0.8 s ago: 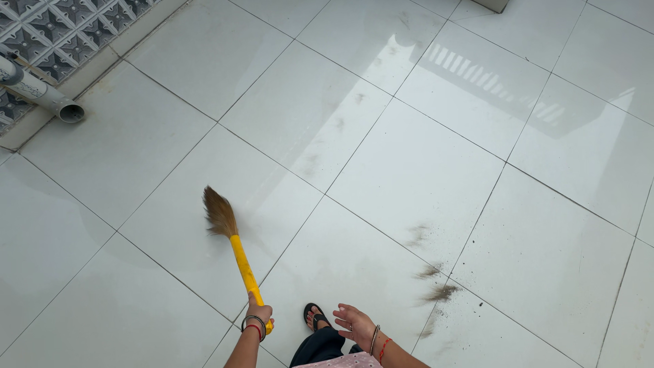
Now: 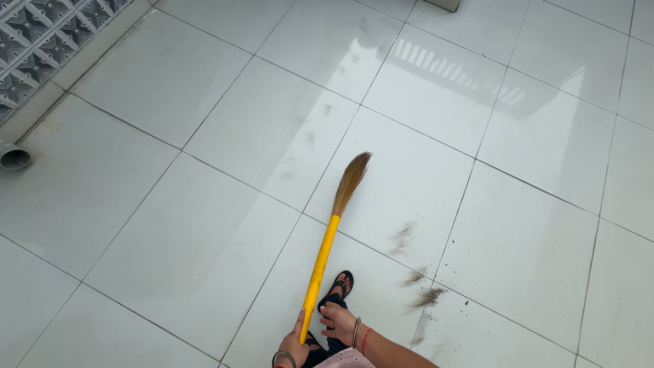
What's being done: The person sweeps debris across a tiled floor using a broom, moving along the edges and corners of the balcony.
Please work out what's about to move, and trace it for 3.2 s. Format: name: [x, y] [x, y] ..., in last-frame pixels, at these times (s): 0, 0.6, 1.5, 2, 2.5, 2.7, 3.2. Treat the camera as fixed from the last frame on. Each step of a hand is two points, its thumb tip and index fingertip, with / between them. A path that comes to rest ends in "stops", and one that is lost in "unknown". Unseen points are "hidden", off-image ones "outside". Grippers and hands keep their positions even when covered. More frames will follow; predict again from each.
grass broom with yellow handle: [327, 243] [276, 237] [286, 215] [288, 204] [337, 188] [295, 171] [286, 179]
left hand: [304, 344]/[301, 304] [286, 301]/[272, 276] [293, 291]/[276, 264] [277, 267]/[277, 241] [316, 250]/[307, 226] [309, 241]/[294, 218] [283, 228]/[271, 222]
right hand: [322, 306]/[326, 305] [342, 279]/[340, 284] [314, 257]/[314, 258] [322, 238]/[321, 244] [312, 227]/[316, 231] [297, 224]/[302, 218] [299, 225]/[307, 212]

